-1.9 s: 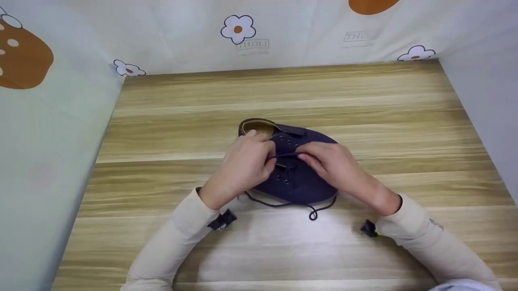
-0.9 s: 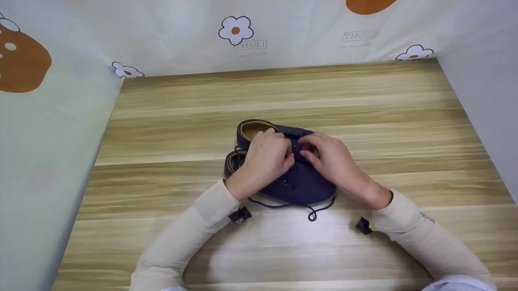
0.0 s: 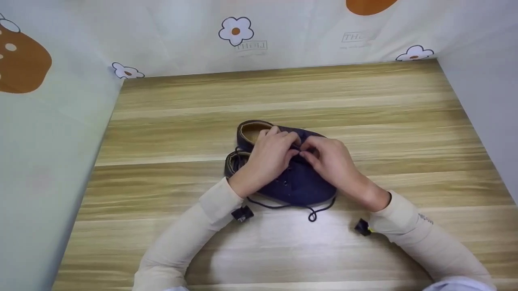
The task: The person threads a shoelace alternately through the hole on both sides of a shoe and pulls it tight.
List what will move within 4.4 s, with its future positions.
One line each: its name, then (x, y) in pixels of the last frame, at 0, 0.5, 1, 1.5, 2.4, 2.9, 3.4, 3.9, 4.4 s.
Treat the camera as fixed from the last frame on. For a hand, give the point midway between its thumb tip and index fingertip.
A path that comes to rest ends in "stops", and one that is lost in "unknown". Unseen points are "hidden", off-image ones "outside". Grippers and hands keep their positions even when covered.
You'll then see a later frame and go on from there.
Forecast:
dark shoelace: (298, 149) (300, 143) (293, 127) (263, 126) (293, 148) (276, 115) (267, 135) (295, 148) (295, 123)
left hand: (295, 150) (299, 140) (286, 113) (241, 108) (286, 152) (282, 97) (259, 91) (291, 148) (276, 100)

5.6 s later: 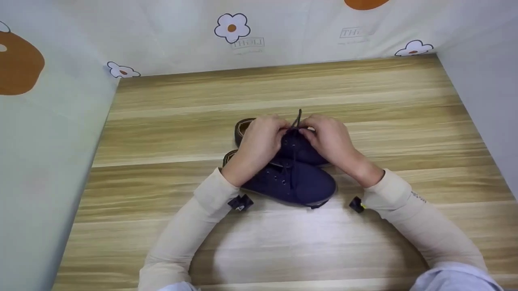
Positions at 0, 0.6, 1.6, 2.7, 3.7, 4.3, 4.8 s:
left hand: (285, 132) (290, 131) (295, 125) (293, 124) (293, 125) (297, 130) (298, 129)

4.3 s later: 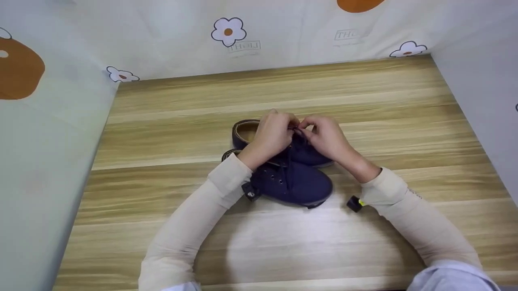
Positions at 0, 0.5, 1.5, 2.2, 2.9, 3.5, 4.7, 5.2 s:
dark shoelace: (295, 132) (298, 130) (279, 110) (294, 127) (293, 127) (281, 107) (270, 117) (268, 121)
left hand: (293, 131) (294, 130) (253, 71) (288, 131) (283, 122) (250, 81) (250, 113) (256, 125)

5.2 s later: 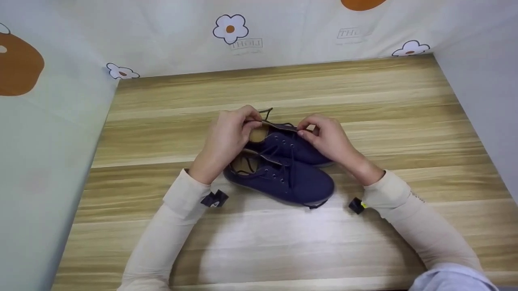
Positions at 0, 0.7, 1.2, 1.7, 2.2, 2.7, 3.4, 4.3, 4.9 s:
dark shoelace: (270, 120) (286, 136) (289, 137) (289, 138) (288, 138) (287, 137) (286, 128) (283, 120) (284, 125)
left hand: (258, 123) (279, 142) (281, 143) (284, 143) (286, 143) (287, 146) (287, 137) (283, 126) (278, 136)
right hand: (295, 133) (285, 143) stops

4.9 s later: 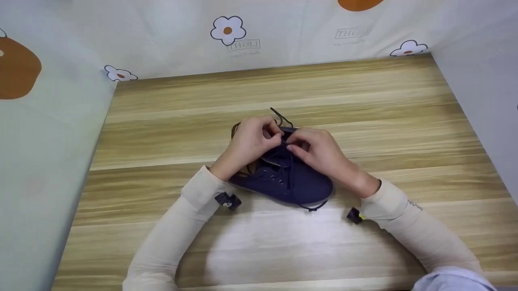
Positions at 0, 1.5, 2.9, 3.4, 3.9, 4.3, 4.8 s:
dark shoelace: (282, 126) (278, 130) (277, 131) (258, 123) (247, 101) (253, 108) (259, 111)
left hand: (276, 138) (254, 108) (268, 145) (250, 122) (232, 92) (239, 101) (243, 106)

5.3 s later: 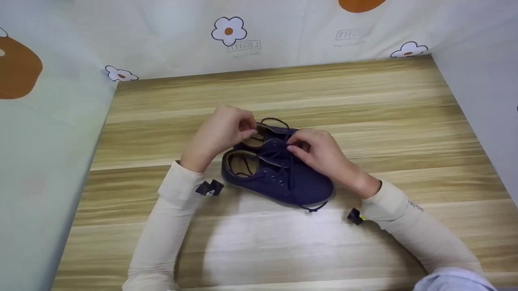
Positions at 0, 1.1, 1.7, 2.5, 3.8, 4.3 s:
dark shoelace: (271, 123) (288, 146) (291, 152) (292, 141) (313, 132) (307, 128)
left hand: (253, 134) (296, 197) (301, 194) (282, 143) (289, 157) (277, 125)
right hand: (284, 149) (296, 144) (295, 145) (299, 145) (303, 119) (316, 126)

